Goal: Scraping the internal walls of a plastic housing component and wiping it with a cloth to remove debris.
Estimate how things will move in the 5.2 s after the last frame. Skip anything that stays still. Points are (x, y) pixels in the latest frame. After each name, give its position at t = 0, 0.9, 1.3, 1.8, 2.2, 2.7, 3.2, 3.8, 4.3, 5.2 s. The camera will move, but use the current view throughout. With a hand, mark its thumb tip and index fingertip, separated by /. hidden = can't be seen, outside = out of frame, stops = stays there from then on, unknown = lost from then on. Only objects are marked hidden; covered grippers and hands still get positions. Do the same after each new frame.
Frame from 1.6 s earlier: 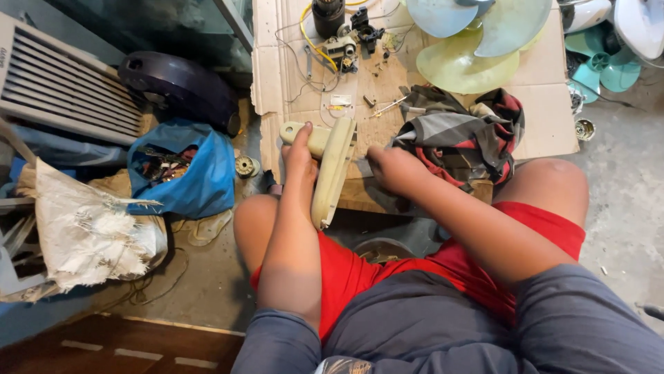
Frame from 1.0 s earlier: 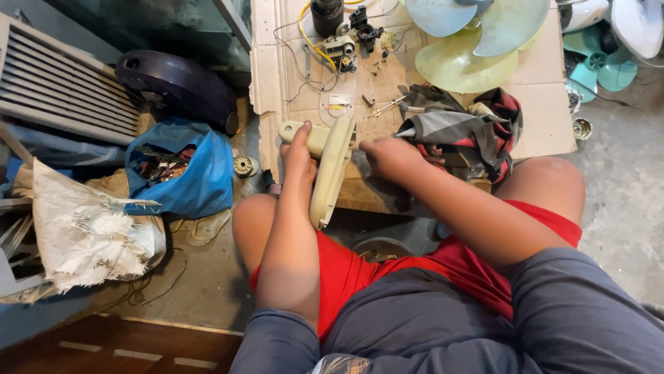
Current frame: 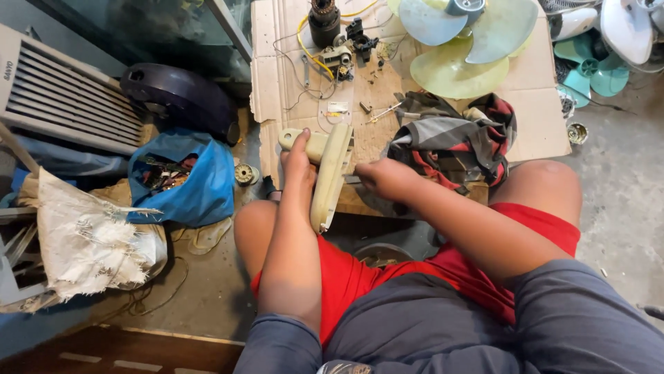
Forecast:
right hand: (368, 184)/(365, 178) (369, 181)/(367, 176) (367, 185)/(365, 180) (364, 180)/(363, 177) (370, 170)/(367, 164) (372, 178)/(368, 174) (367, 174)/(365, 172) (366, 175)/(362, 170) (367, 178)/(365, 175) (364, 169)/(363, 168)

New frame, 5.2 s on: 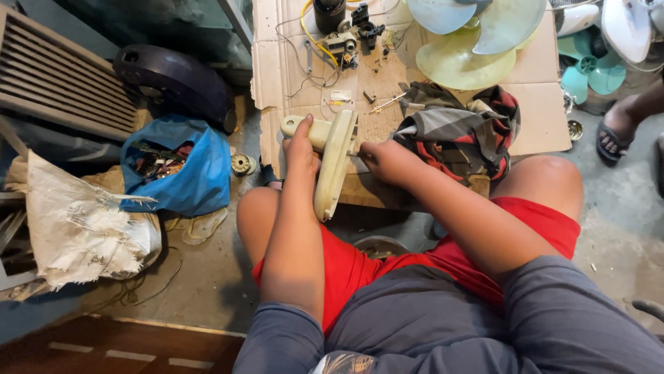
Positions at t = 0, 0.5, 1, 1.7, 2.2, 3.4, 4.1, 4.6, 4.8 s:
beige plastic fan housing: (333, 159) (335, 159) (335, 156) (364, 175) (291, 172) (261, 160) (271, 140) (286, 126) (296, 113)
orange-handled screwdriver: (365, 156) (376, 149) (413, 146) (453, 165) (457, 150) (435, 164) (433, 161) (427, 159) (424, 159)
left hand: (311, 112)/(295, 128) (315, 114)/(298, 127) (307, 107)/(278, 98) (357, 150)/(336, 135) (262, 142)/(266, 141) (253, 189)/(259, 186) (263, 155)/(271, 158) (270, 148)/(280, 154) (274, 144)/(282, 153)
right hand: (366, 159)/(364, 158) (377, 155)/(372, 151) (416, 157)/(410, 149) (452, 152)/(442, 144) (463, 137)/(456, 127) (432, 150)/(426, 148) (432, 150)/(426, 146) (426, 151)/(421, 148) (424, 152)/(418, 149)

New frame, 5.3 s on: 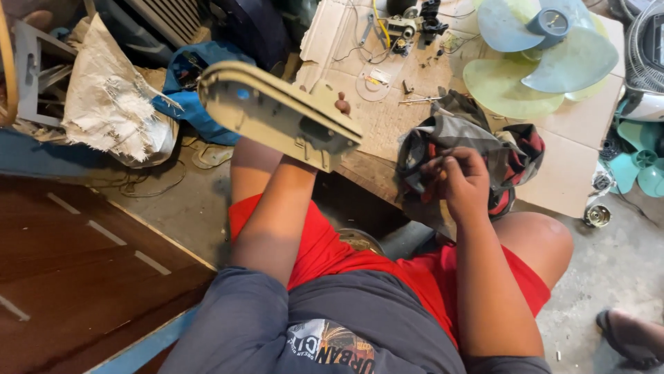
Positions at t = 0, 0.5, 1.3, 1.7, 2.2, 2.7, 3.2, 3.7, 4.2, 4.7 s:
beige plastic fan housing: (282, 114) (259, 121) (273, 110) (320, 137) (321, 138) (345, 150) (351, 160) (348, 164) stops
orange-handled screwdriver: (438, 175) (433, 92) (393, 73) (408, 76) stops
red, grey and black striped cloth: (469, 148) (469, 148) (469, 148) (471, 152) (474, 144) (471, 156) (467, 159) stops
left hand: (309, 89)/(345, 88) (274, 82)/(320, 73) (276, 81)/(301, 60) (287, 88)/(306, 67) (296, 92)/(312, 88) (322, 105)/(336, 104) (333, 112)/(348, 112) (328, 114)/(343, 113) stops
right hand: (446, 158)/(443, 157) (442, 99)/(448, 100) (397, 79)/(400, 59) (464, 141)/(474, 133) (450, 186)/(477, 169) (400, 180)/(417, 141) (368, 190)/(396, 143) (368, 188)/(394, 143) (374, 192)/(395, 149) (388, 180)/(390, 170)

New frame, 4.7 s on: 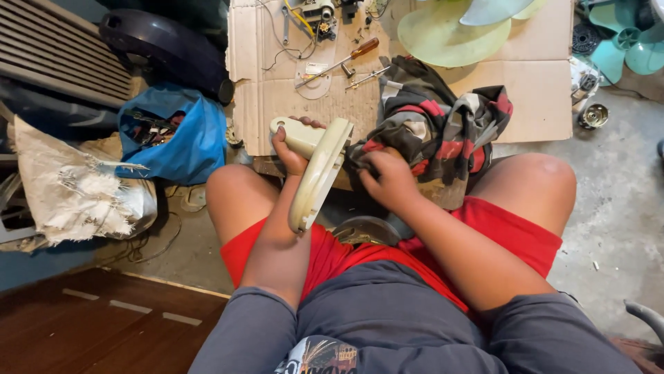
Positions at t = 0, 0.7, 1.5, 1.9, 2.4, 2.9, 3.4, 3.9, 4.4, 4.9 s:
beige plastic fan housing: (319, 169) (319, 169) (323, 166) (322, 163) (322, 162) (327, 158) (337, 157) (350, 145) (330, 140) (327, 139)
red, grey and black striped cloth: (436, 125) (433, 126) (430, 128) (427, 128) (423, 133) (418, 131) (423, 129) (429, 124) (417, 122) (420, 125)
left hand: (279, 129)/(294, 120) (279, 126)/(294, 119) (283, 123)/(297, 118) (290, 121)/(303, 118) (289, 121)/(302, 117) (289, 122)/(301, 121) (292, 124)/(304, 123) (340, 130)/(337, 131) (324, 121)/(328, 125) (315, 123)/(314, 122)
right hand: (361, 172)/(360, 161) (346, 184)/(344, 178) (343, 196)/(348, 165) (346, 194)/(350, 156) (334, 220)/(343, 165) (341, 197)/(347, 155) (348, 198)/(353, 160) (358, 181)/(351, 172) (343, 206)/(337, 169) (361, 188)/(353, 164)

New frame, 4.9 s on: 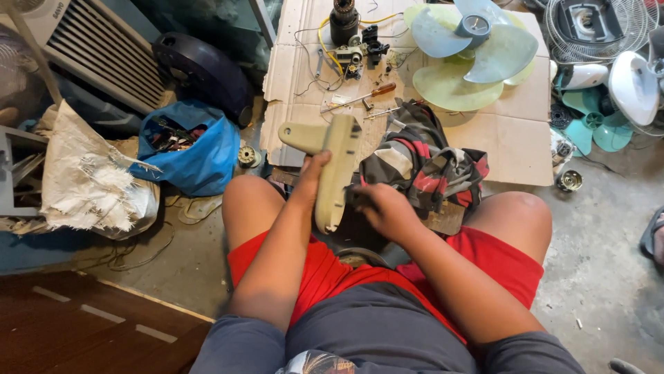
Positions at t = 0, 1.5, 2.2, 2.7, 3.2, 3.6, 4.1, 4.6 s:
beige plastic fan housing: (334, 167) (321, 157) (318, 157) (313, 156) (315, 163) (320, 162) (328, 168) (337, 170)
left hand: (327, 151)/(324, 151) (313, 142)/(305, 144) (316, 142)/(322, 142) (296, 143)/(317, 142) (287, 147)/(322, 133) (296, 152)/(326, 137) (297, 161)/(337, 137) (317, 179)/(347, 166)
right hand: (364, 212)/(359, 190) (354, 209)/(349, 181) (383, 185)/(385, 165) (377, 217)/(375, 207) (357, 210)/(366, 177) (354, 201)/(353, 186) (396, 190)/(417, 166) (347, 234)/(362, 169)

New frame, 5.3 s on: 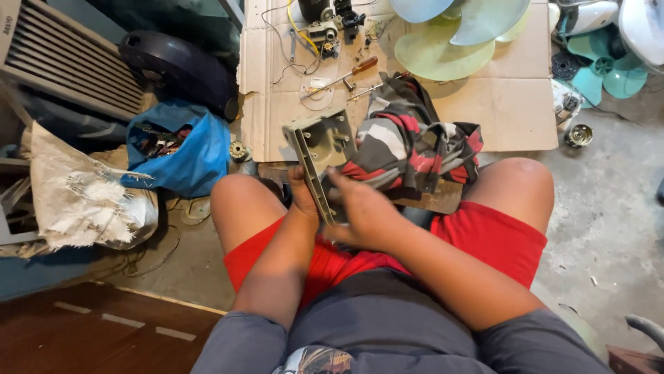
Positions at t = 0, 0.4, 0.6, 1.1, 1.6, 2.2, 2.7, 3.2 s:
beige plastic fan housing: (322, 161) (320, 170) (318, 168) (319, 164) (308, 158) (305, 149) (325, 157) (344, 169)
red, grey and black striped cloth: (410, 140) (413, 135) (411, 133) (485, 74) (481, 89) (392, 145) (402, 131) (401, 129)
left hand: (296, 163)/(324, 144) (292, 150)/(319, 136) (294, 146)/(321, 135) (296, 139)/(322, 130) (283, 131)/(308, 126) (285, 134)/(312, 136) (307, 134)/(336, 141) (327, 150)/(349, 151)
right hand: (328, 239)/(330, 168) (426, 146)/(417, 120) (429, 139)/(443, 118) outside (563, 25)/outside (306, 221)/(315, 165) (345, 194)/(336, 163) (346, 185)/(341, 169)

